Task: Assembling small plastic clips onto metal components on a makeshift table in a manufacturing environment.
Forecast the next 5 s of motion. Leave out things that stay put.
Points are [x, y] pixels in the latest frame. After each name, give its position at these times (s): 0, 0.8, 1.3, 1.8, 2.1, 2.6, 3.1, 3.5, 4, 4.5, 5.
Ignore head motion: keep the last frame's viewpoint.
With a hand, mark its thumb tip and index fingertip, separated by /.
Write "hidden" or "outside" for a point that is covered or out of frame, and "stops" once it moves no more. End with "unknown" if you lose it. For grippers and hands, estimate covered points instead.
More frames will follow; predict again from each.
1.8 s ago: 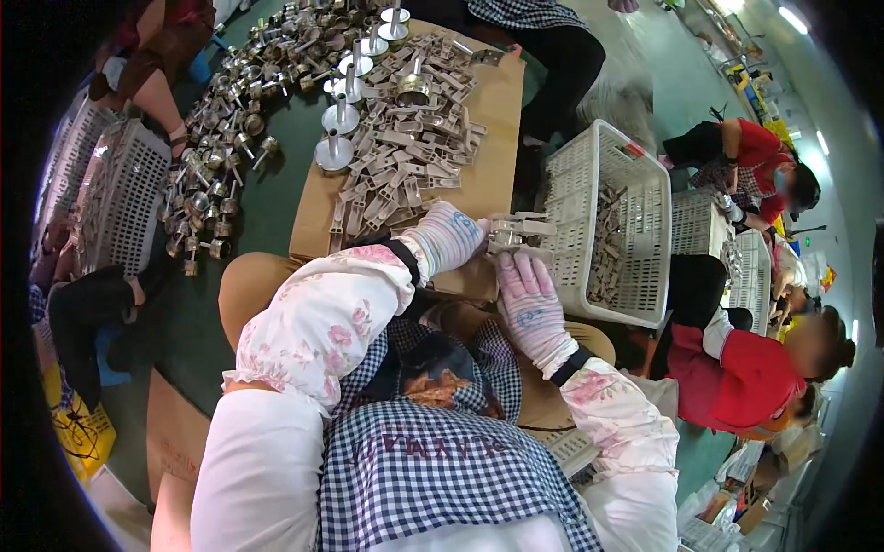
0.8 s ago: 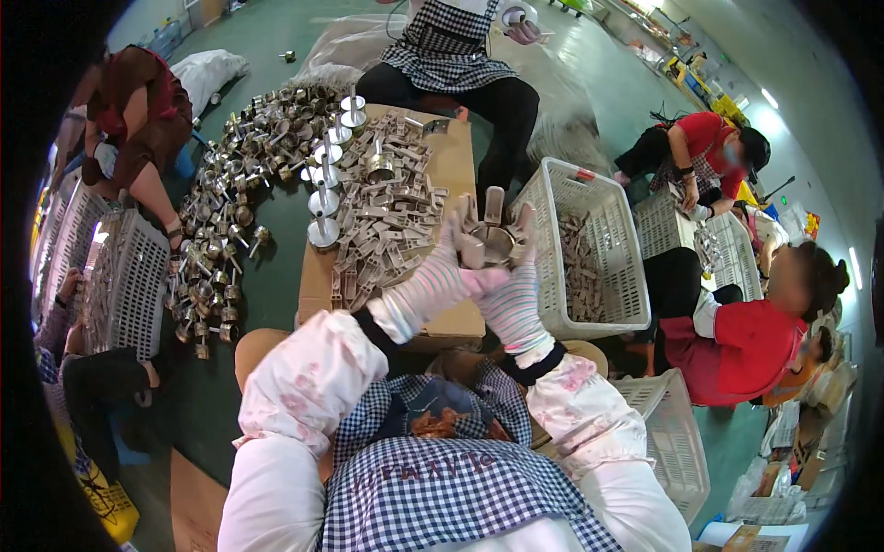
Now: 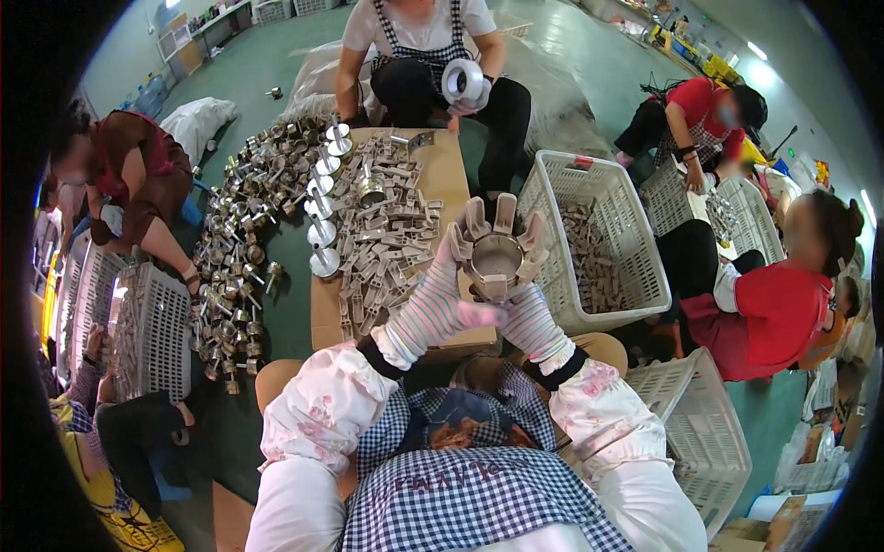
metal cup ringed with beige clips: [497, 253] [490, 256] [464, 240] [709, 255] hidden hidden hidden hidden hidden hidden hidden
large cardboard box: [401, 241] [401, 241] [401, 241] [401, 241] [401, 241] [401, 241] [401, 241] [401, 241] [406, 268] [404, 263] [388, 262]
pile of beige plastic clips: [384, 232] [384, 232] [384, 232] [384, 232] [384, 232] [384, 232] [384, 232] [384, 232] [384, 232] [384, 232] [378, 215]
left hand: [502, 322]/[466, 211] [502, 300]/[467, 239] [473, 277]/[466, 240] [463, 346]/[463, 320] [466, 348]/[467, 322] [476, 369]/[481, 338] [465, 383]/[477, 353] [351, 343]/[339, 322] [321, 338]/[314, 328] [304, 336]/[318, 342] [260, 323]/[275, 318]
right hand: [490, 299]/[477, 280] [477, 288]/[467, 273] [471, 295]/[466, 288] [685, 287]/[677, 289] [693, 430]/[686, 431] [637, 440]/[640, 444] [684, 300]/[696, 285] [485, 324]/[500, 305] [479, 326]/[485, 328] [482, 324]/[484, 319] [513, 301]/[495, 307]

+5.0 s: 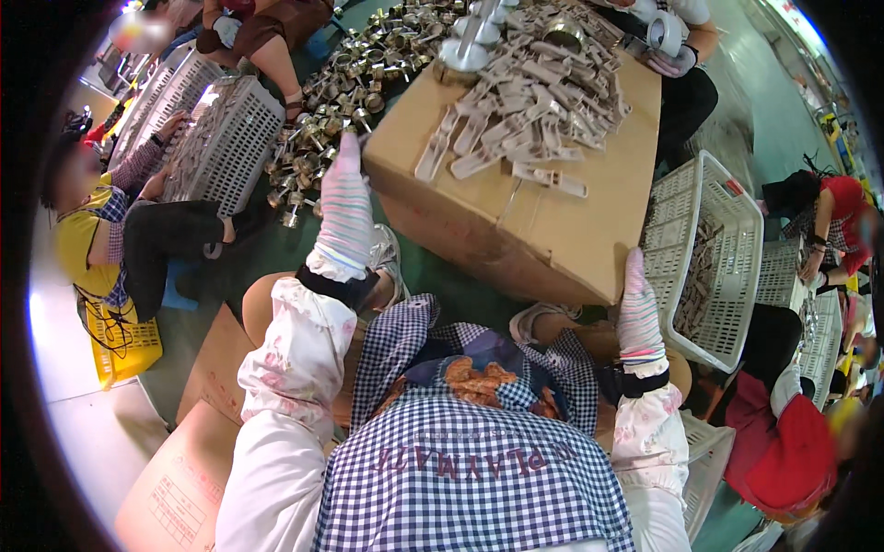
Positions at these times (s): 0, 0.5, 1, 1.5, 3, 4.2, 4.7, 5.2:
large cardboard box: [518, 149] [525, 133] [519, 130] [524, 126] [524, 132] [528, 125] [506, 132] [497, 133]
pile of beige plastic clips: [532, 94] [540, 72] [536, 71] [542, 68] [544, 80] [521, 85] [499, 97] [499, 106]
left hand: [346, 137]/[366, 143] [339, 121]/[358, 115] [333, 129]/[352, 120] [351, 132]/[368, 128] [366, 130]/[382, 131] [381, 140]/[399, 136] [370, 149]/[383, 147] [365, 145]/[381, 147]
right hand: [638, 253]/[609, 253] [662, 246]/[644, 234] [654, 251]/[641, 237] [640, 233]/[640, 213] [617, 232]/[632, 218] [608, 254]/[578, 232] [554, 246]/[531, 252] [532, 249]/[510, 244]

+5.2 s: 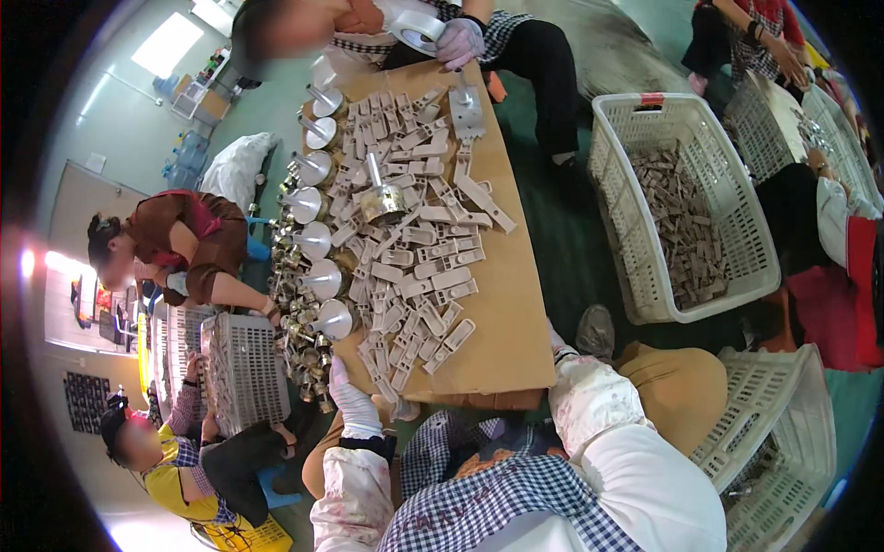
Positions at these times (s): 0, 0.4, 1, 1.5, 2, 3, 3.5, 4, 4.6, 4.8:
large cardboard box: [431, 248] [431, 238] [421, 241] [418, 243] [415, 239] [423, 244] [421, 259] [423, 269] stops
left hand: [333, 359]/[347, 348] [333, 360]/[345, 351] [333, 350]/[345, 344] [319, 349]/[333, 346] [323, 346]/[331, 339] [307, 368]/[327, 365] [296, 383]/[321, 380] [296, 391]/[321, 387] [298, 386]/[324, 396] [301, 378]/[327, 388]

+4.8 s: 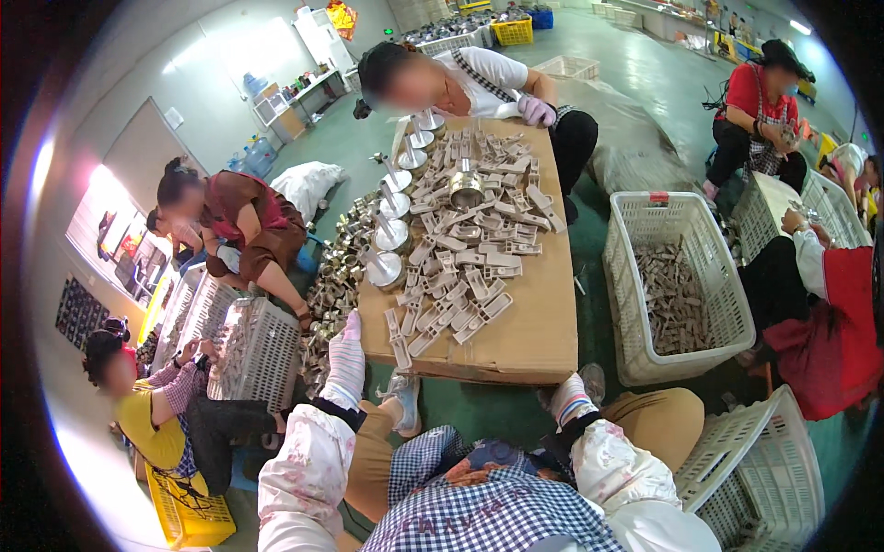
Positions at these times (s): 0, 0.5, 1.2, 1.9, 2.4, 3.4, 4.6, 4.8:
large cardboard box: [472, 259] [472, 262] [464, 279] [471, 293] [475, 306] [474, 289] stops
pile of beige plastic clips: [467, 235] [465, 236] [462, 250] [468, 267] [473, 277] [469, 265] [464, 259] [462, 258]
left hand: [351, 311]/[366, 331] [357, 310]/[371, 320] [352, 311]/[366, 324] [366, 322]/[376, 339] [381, 327]/[382, 340] [382, 326]/[375, 347] [488, 368]/[496, 329] [492, 356]/[497, 319]
right hand: [561, 355]/[549, 356] [558, 355]/[545, 358] [556, 363]/[538, 369] [543, 376]/[531, 383] [547, 376]/[531, 378] [547, 317]/[547, 324] [494, 238]/[514, 217] [491, 239]/[501, 225]

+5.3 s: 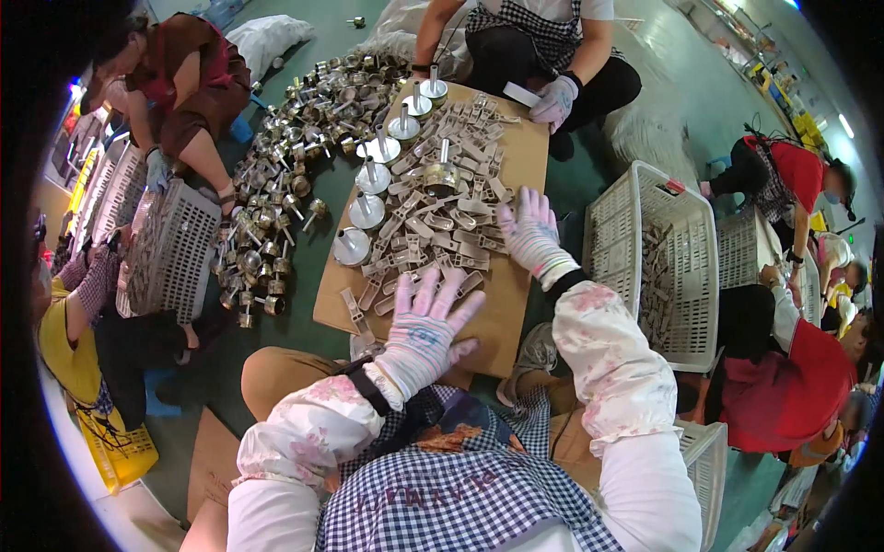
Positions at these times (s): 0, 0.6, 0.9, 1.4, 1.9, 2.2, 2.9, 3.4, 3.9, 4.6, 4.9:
beige plastic clip: hidden hidden hidden hidden hidden hidden hidden hidden [456, 310] [459, 305] [504, 311]
left hand: [469, 350]/[478, 300] [441, 333]/[410, 285] [457, 336]/[433, 285] [488, 367]/[488, 322] [527, 301]/[520, 262] [542, 221]/[526, 214] [532, 123]/[533, 149] [530, 219]/[527, 240] [498, 369]/[496, 383] [500, 364]/[493, 383] [492, 361]/[491, 370]
right hand: [499, 207]/[526, 186] [496, 228]/[522, 199] [559, 266]/[571, 242] [605, 279]/[611, 246] [613, 276]/[620, 244] [616, 278]/[622, 248] [594, 286]/[609, 248] [611, 283]/[618, 247] [525, 292]/[522, 267] [475, 307]/[478, 283] [501, 327]/[522, 300]

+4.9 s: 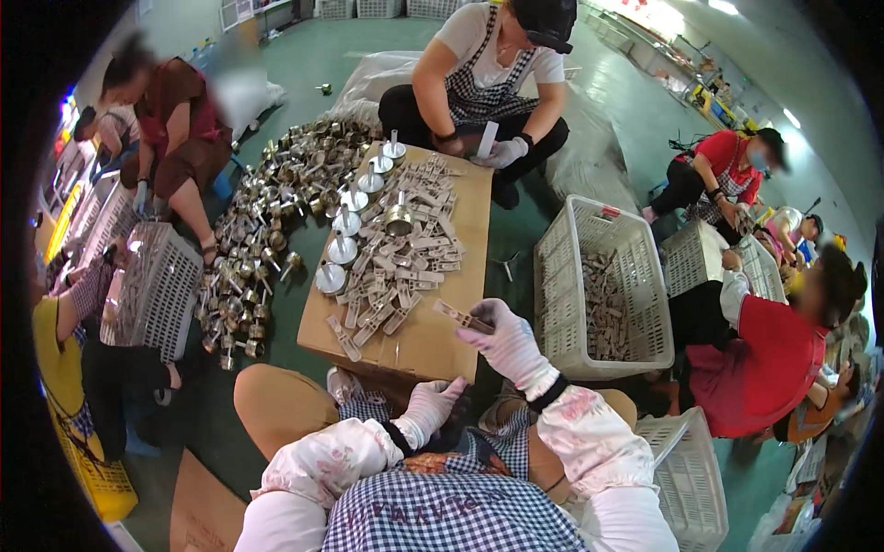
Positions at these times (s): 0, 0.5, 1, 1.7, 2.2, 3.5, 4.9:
beige plastic clip: [460, 316] [504, 317] [480, 346] [473, 358] [469, 360] [468, 359] [482, 359]
left hand: [459, 378]/[460, 391] [460, 381]/[460, 395] [466, 382]/[466, 395] [469, 384]/[467, 398] [469, 385]/[468, 398] [469, 385]/[464, 395] [475, 379]/[475, 400]
right hand: [461, 334]/[476, 312] [523, 327]/[516, 324] [497, 347]/[494, 348] [490, 358]/[491, 361] [487, 359]/[488, 362] [486, 359]/[491, 361] [470, 311]/[475, 306]

